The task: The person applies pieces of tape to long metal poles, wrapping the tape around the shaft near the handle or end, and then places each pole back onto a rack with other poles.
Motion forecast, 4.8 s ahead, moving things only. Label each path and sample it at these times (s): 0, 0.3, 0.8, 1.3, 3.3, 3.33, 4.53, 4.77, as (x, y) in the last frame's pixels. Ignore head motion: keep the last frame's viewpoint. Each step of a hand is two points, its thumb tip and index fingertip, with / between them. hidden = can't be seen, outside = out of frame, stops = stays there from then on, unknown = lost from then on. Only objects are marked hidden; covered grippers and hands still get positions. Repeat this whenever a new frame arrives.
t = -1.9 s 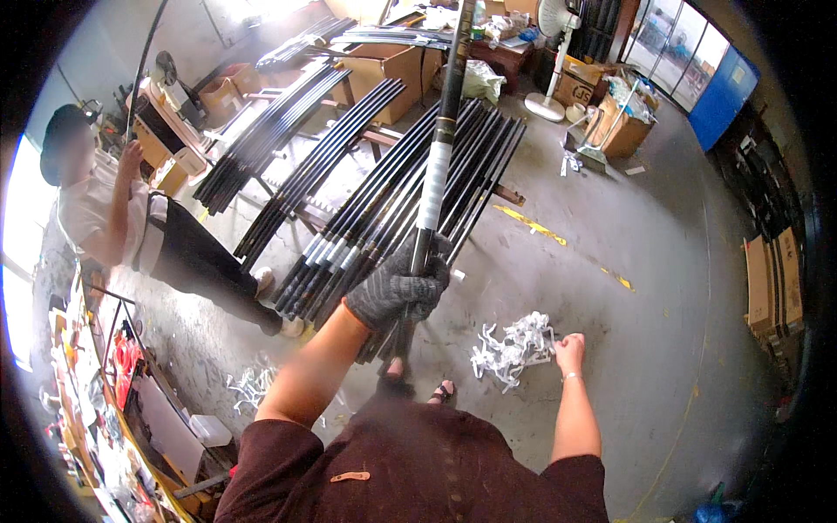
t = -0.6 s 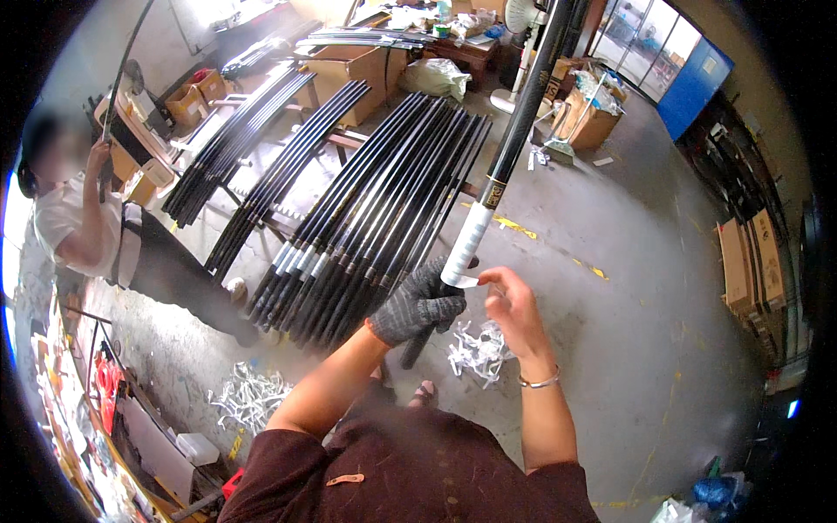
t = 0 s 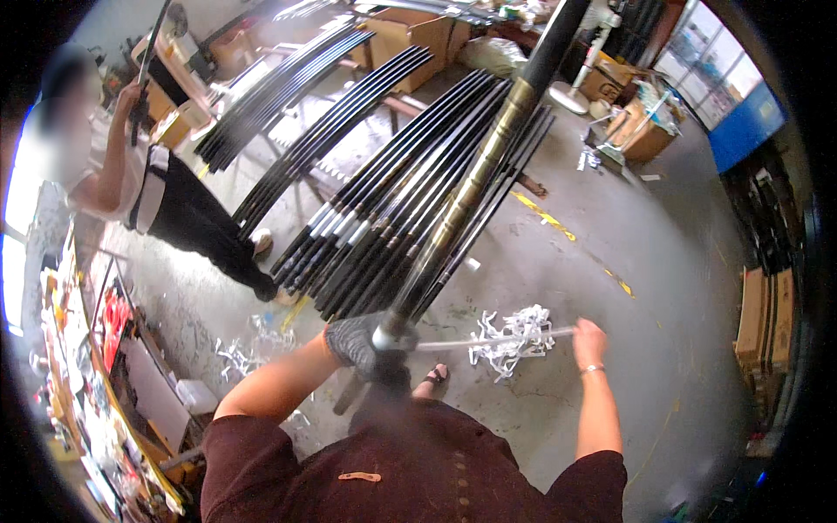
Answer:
black pole with gold lettering: (473, 190) (360, 195) (423, 171) (415, 189) hidden hidden hidden hidden
black pole with gold lettering: hidden hidden hidden (401, 185) (609, 117) (607, 116) (558, 85) (547, 93)
white tape strip: (484, 341) (618, 386) (569, 379) (520, 389) hidden hidden hidden hidden
white tape strip: hidden hidden hidden (361, 236) (621, 152) (621, 152) (571, 131) (554, 143)
left hand: (390, 372)/(401, 351) (318, 327)/(333, 306) (393, 244)/(384, 222) (362, 259)/(351, 247) (588, 309)/(587, 273) (591, 311)/(589, 272) (570, 288)/(567, 247) (542, 302)/(549, 260)
right hand: (580, 331)/(582, 329) (621, 395)/(624, 398) (582, 389)/(583, 395) (561, 386)/(563, 392) (542, 346)/(556, 331) (543, 348)/(557, 334) (540, 313)/(552, 317) (530, 302)/(532, 312)

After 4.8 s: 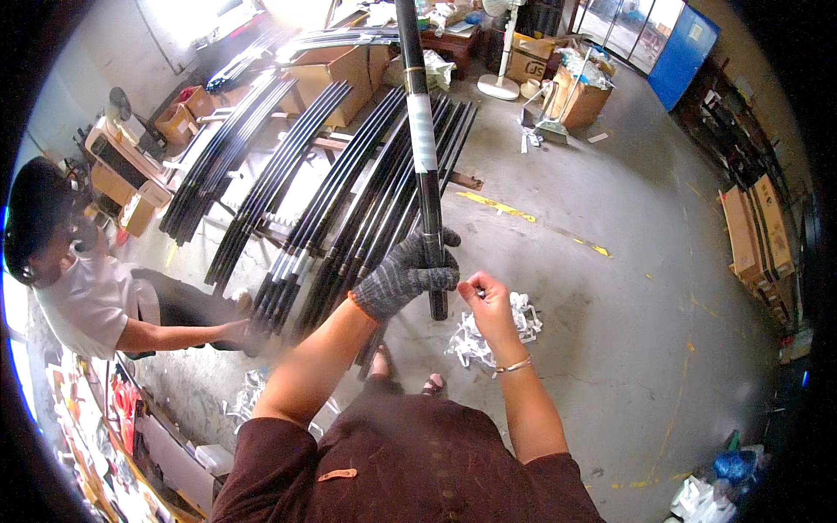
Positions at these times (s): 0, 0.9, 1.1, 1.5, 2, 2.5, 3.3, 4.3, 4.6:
black pole with gold lettering: (417, 92) (385, 130) (420, 131) (445, 144) (462, 154) (430, 149) (340, 192) (348, 211) hidden
white tape strip: (422, 133) (374, 203) (402, 205) (420, 220) (430, 229) (403, 247) (574, 351) (523, 411) (518, 398)
left hand: (451, 278)/(453, 239) (389, 250)/(388, 221) (403, 255)/(397, 219) (421, 263)/(413, 226) (443, 273)/(440, 238) (415, 292)/(424, 255) (295, 331)/(324, 307) (316, 292)/(309, 279) (289, 321)/(279, 310)
right hand: (456, 285)/(466, 293) (531, 285)/(535, 286) (494, 261)/(508, 240) (420, 259)/(427, 250) (439, 273)/(442, 271) (422, 264)/(431, 264) (602, 363)/(606, 362) (565, 410)/(570, 406) (555, 399)/(556, 390)

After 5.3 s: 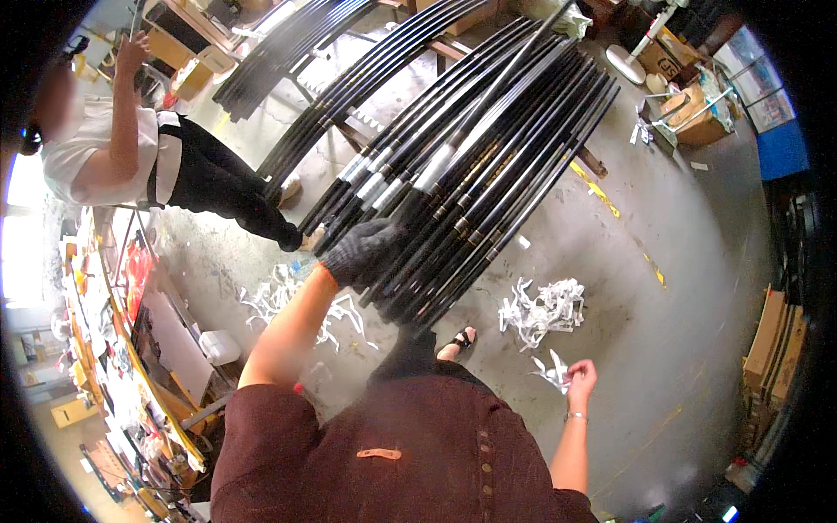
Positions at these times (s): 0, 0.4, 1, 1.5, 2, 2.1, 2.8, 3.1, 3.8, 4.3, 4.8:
black pole with gold lettering: (464, 131) (639, 124) (671, 138) (661, 118) (658, 154) (656, 158) (610, 149) (597, 119) (671, 182) (686, 187) (681, 195)
white tape strip: (555, 374) (530, 378) (541, 413) (540, 389) (564, 346) (568, 337) (589, 366) (614, 354) hidden hidden hidden
white tape strip: (434, 169) (636, 180) (671, 211) (654, 194) (631, 229) (629, 240) (597, 247) (577, 219) (621, 257) (631, 272) (624, 282)
left hand: (395, 231)/(403, 232) (584, 284)/(591, 281) (610, 333)/(618, 313) (580, 358)/(598, 308) (554, 376)/(575, 311) (561, 377)/(582, 309) (581, 344)/(591, 300) (577, 306)/(583, 257) (596, 315)/(604, 285) (609, 321)/(620, 287) (608, 339)/(620, 295)
right hand: (577, 371)/(575, 369) (542, 355)/(541, 341) (566, 392)/(564, 393) (562, 345)/(567, 350) (582, 298)/(589, 304) (590, 305)/(597, 308) (623, 355)/(620, 358) (638, 368)/(637, 371) (613, 327)/(622, 316) (616, 314)/(622, 316) (608, 320)/(618, 319)

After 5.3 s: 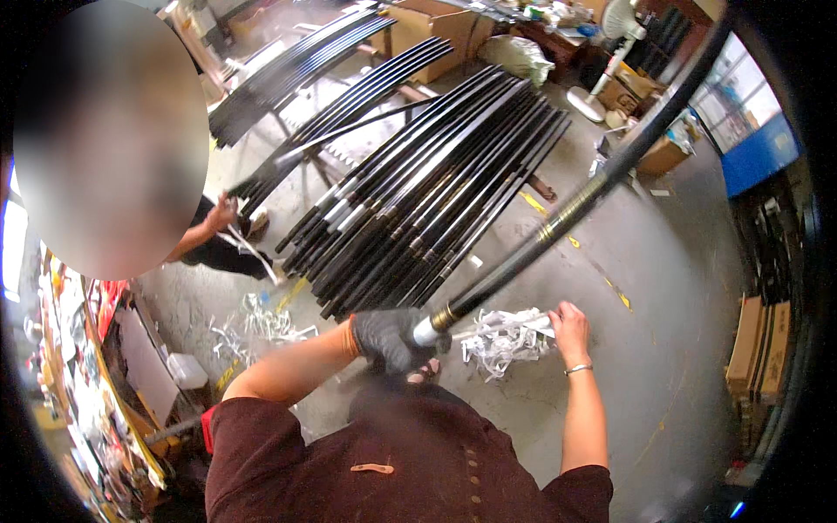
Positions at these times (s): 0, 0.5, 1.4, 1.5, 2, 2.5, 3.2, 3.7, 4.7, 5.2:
black pole with gold lettering: (569, 216) (351, 143) (411, 170) (408, 171) hidden hidden hidden hidden hidden hidden
black pole with gold lettering: hidden hidden hidden (396, 173) (400, 175) (403, 168) (591, 133) (616, 128) (529, 128) (585, 186)
white tape strip: (490, 328) (581, 389) (510, 430) (510, 428) (502, 412) (518, 384) (484, 356) (512, 370) (549, 365) (538, 350)
white tape strip: hidden hidden hidden (358, 219) (357, 229) (368, 204) (580, 184) (604, 187) (491, 213) (534, 256)
left hand: (406, 371)/(437, 350) (318, 293)/(336, 269) (374, 233)/(380, 219) (353, 240)/(351, 228) (333, 263)/(325, 254) (340, 241)/(343, 239) (559, 269)/(561, 256) (581, 296)/(573, 255) (495, 286)/(501, 246) (504, 302)/(536, 271)
right hand: (551, 314)/(561, 316) (608, 398)/(610, 399) (534, 442)/(536, 444) (531, 435)/(533, 438) (528, 425)/(532, 427) (535, 383)/(539, 388) (513, 334)/(517, 327) (527, 359)/(533, 357) (567, 351)/(567, 359) (561, 316)/(561, 298)

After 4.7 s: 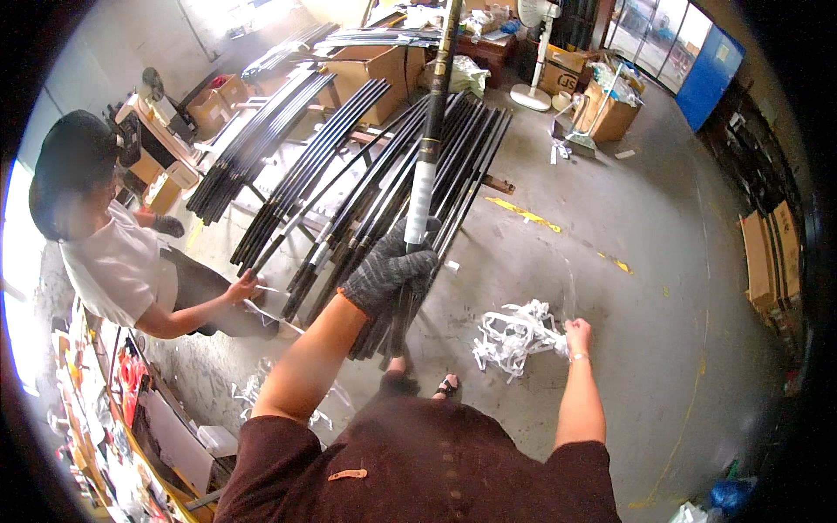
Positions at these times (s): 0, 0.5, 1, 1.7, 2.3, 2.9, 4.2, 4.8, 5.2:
black pole with gold lettering: (434, 128) (497, 155) (515, 156) (512, 154) (473, 156) (427, 178) (369, 206) hidden hidden
black pole with gold lettering: hidden hidden hidden hidden hidden hidden (354, 204) (349, 204) (390, 164)
white tape strip: (552, 340) (507, 309) hidden hidden hidden hidden hidden hidden hidden
white tape strip: (420, 203) (467, 225) (480, 232) (481, 228) (445, 263) (585, 349) (525, 398) (513, 368) (503, 338)
white tape strip: hidden hidden hidden hidden hidden hidden (324, 256) (325, 260) (378, 189)
left hand: (436, 257)/(436, 226) (446, 266)/(476, 239) (469, 273)/(478, 250) (481, 278)/(484, 250) (452, 306)/(465, 267) (330, 362)/(365, 341) (329, 284)/(321, 269) (302, 314)/(303, 305) (362, 264)/(377, 257)
right hand: (565, 322)/(568, 329) (517, 272)/(511, 257) (484, 267)/(484, 269) (487, 272)/(486, 271) (490, 268)/(502, 268) (626, 335)/(629, 333) (562, 399)/(564, 397) (538, 381)/(550, 383) (513, 334)/(511, 320)

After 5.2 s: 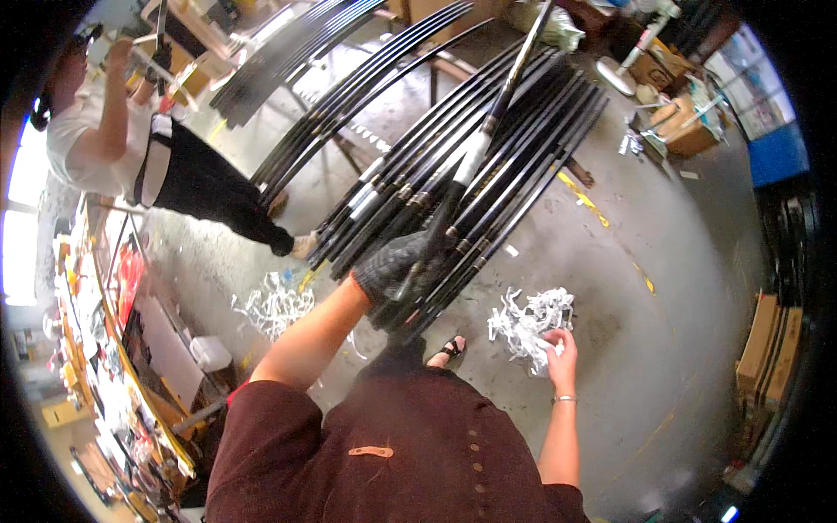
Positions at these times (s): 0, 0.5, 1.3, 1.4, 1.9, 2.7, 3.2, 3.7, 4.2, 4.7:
black pole with gold lettering: (489, 127) (605, 107) (635, 155) (646, 136) (665, 175) (647, 176) (625, 166) (573, 158) (472, 161) (440, 136)
white tape strip: (539, 350) (542, 359) (559, 316) (564, 343) (604, 344) hidden hidden hidden hidden hidden
white tape strip: (471, 160) (611, 168) (620, 229) (631, 216) (613, 281) (603, 281) (592, 283) (551, 299) (602, 406) (546, 425)
left hand: (430, 256)/(447, 244) (583, 308)/(583, 272) (563, 364)/(580, 302) (569, 363)/(590, 299) (593, 356)/(608, 291) (589, 339)/(592, 301) (603, 347)/(613, 286) (502, 343)/(513, 315) (381, 299)/(392, 271) (403, 206)/(398, 187)
right hand: (550, 350)/(553, 336) (545, 348)/(567, 345) (571, 312)/(577, 309) (577, 338)/(580, 336) (614, 332)/(623, 326) (602, 330)/(609, 327) (601, 330)/(606, 318) (610, 295)/(616, 295) (625, 414)/(629, 414) (577, 430)/(583, 431)

